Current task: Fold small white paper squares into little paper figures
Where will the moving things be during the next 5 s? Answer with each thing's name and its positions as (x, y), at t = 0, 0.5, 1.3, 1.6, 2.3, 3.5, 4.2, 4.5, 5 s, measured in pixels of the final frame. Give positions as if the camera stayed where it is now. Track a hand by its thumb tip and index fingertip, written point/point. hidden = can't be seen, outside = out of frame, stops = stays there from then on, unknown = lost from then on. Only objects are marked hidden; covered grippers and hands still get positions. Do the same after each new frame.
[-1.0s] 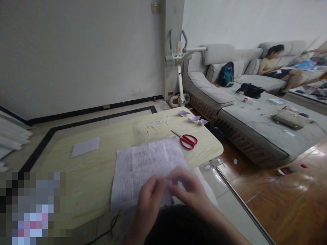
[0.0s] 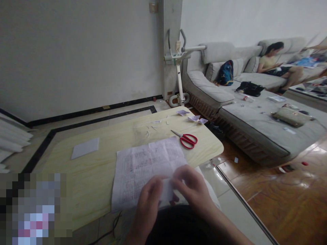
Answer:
small white paper square: (168, 188) (167, 188) (166, 183) (167, 181) (167, 180) (169, 183) (170, 185) stops
left hand: (164, 177)/(170, 180) (165, 178)/(169, 183) (170, 183)/(170, 181) (170, 181)/(170, 178) (166, 180)/(168, 176) (168, 179)/(170, 188) (169, 179)/(172, 190) (170, 181)/(171, 195) (172, 182)/(172, 192)
right hand: (172, 178)/(176, 181) (172, 179)/(176, 181) (170, 178)/(174, 186) (168, 181)/(172, 184) (167, 178)/(171, 185) (170, 175)/(173, 188) (168, 175)/(173, 185) (169, 178)/(174, 184) (170, 179)/(174, 188)

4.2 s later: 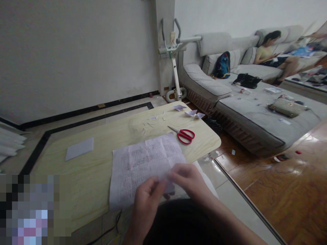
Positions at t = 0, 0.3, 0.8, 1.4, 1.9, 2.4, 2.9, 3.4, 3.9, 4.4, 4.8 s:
small white paper square: (167, 182) (167, 183) (168, 184) (166, 184) (166, 185) (167, 187) (167, 190) (163, 188) (162, 189) (167, 186) (164, 186)
left hand: (166, 176)/(169, 187) (167, 178)/(169, 192) (169, 178)/(169, 189) (169, 179)/(167, 192) (168, 179)/(169, 188) (164, 186)/(165, 206) (164, 189)/(162, 209) (162, 187)/(159, 206) (162, 185)/(162, 198) (164, 187)/(163, 207) (156, 190)/(161, 183)
right hand: (165, 173)/(170, 182) (166, 175)/(171, 181) (166, 176)/(171, 185) (167, 175)/(171, 182) (167, 177)/(172, 184) (169, 177)/(175, 183) (163, 185)/(166, 196) (165, 183)/(172, 195) (164, 185)/(171, 197) (167, 177)/(176, 190) (166, 184)/(173, 195)

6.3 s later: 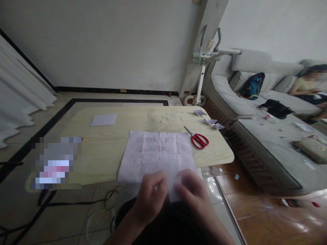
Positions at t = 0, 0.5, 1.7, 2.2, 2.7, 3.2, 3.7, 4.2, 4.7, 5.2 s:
small white paper square: (174, 186) (176, 192) (185, 179) (186, 179) (189, 178) (176, 179) (174, 182) (174, 178) (175, 176) (179, 178)
right hand: (175, 184)/(178, 184) (175, 187)/(176, 187) (184, 174)/(184, 176) (186, 174)/(186, 177) (188, 173)/(188, 175) (178, 177)/(180, 180) (176, 179)/(175, 180) (180, 184)/(174, 180) (184, 173)/(182, 182) (181, 174)/(180, 179)

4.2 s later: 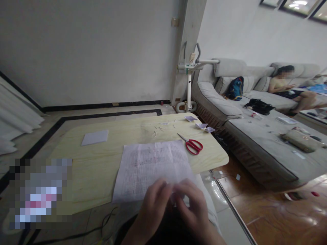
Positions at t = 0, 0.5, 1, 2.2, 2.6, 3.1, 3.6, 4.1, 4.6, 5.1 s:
small white paper square: (172, 189) (172, 187) (176, 188) (176, 191) (176, 192) (174, 189) (175, 192) (175, 201) (174, 199) (173, 203)
left hand: (169, 184)/(170, 190) (167, 180)/(168, 190) (174, 186)/(179, 195) (182, 191)/(182, 198) (180, 190)/(180, 193) (178, 188)/(177, 196) (176, 190)/(177, 197) (171, 188)/(166, 202) (169, 187)/(169, 201) (168, 186)/(165, 201)
right hand: (178, 195)/(171, 191) (180, 182)/(180, 192) (178, 184)/(178, 190) (180, 182)/(183, 192) (180, 182)/(184, 193) (180, 182)/(183, 193) (180, 184)/(184, 194) (178, 190)/(182, 199) (176, 191)/(179, 201) (174, 199)/(177, 208)

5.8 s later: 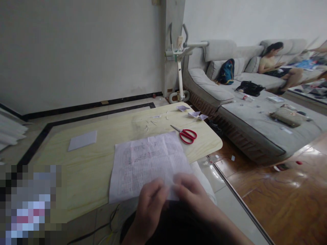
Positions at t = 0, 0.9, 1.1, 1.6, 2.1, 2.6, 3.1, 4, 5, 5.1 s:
small white paper square: (172, 189) (170, 200) (167, 195) (167, 190) (170, 186) (165, 177) (172, 180) (170, 181) (172, 187) (172, 187)
left hand: (165, 186)/(162, 203) (163, 185)/(159, 200) (158, 181)/(156, 197) (162, 183)/(157, 201) (164, 181)/(170, 175) (163, 177)/(168, 175) (165, 178)/(165, 184) (162, 178)/(163, 190) (162, 191)/(158, 207) (162, 193)/(158, 210)
right hand: (172, 185)/(181, 194) (169, 196)/(183, 203) (167, 201)/(176, 205) (168, 187)/(178, 200) (172, 182)/(179, 196) (167, 182)/(163, 171) (169, 180)/(174, 180) (164, 183)/(170, 184) (166, 191)/(173, 190) (166, 192)/(172, 191)

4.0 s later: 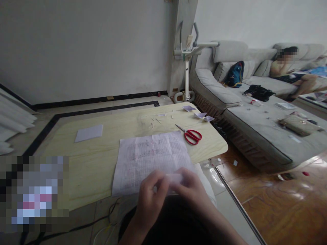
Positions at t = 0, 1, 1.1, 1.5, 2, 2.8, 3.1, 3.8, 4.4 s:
small white paper square: (174, 180) (176, 186) (176, 186) (176, 187) (181, 180) (177, 180) (177, 181) (175, 183) (174, 187)
left hand: (166, 176)/(167, 189) (165, 189)/(161, 205) (165, 191)/(160, 207) (166, 192)/(159, 208) (166, 182)/(164, 196) (168, 178)/(167, 189) (167, 177)/(170, 183) (169, 180)/(170, 193) (176, 185)/(176, 195)
right hand: (168, 182)/(174, 183) (170, 189)/(176, 189) (170, 191)/(176, 190) (171, 191)/(174, 189) (177, 178)/(180, 179) (173, 180)/(176, 179) (174, 183)/(176, 182) (176, 176)/(180, 184) (176, 179)/(178, 185)

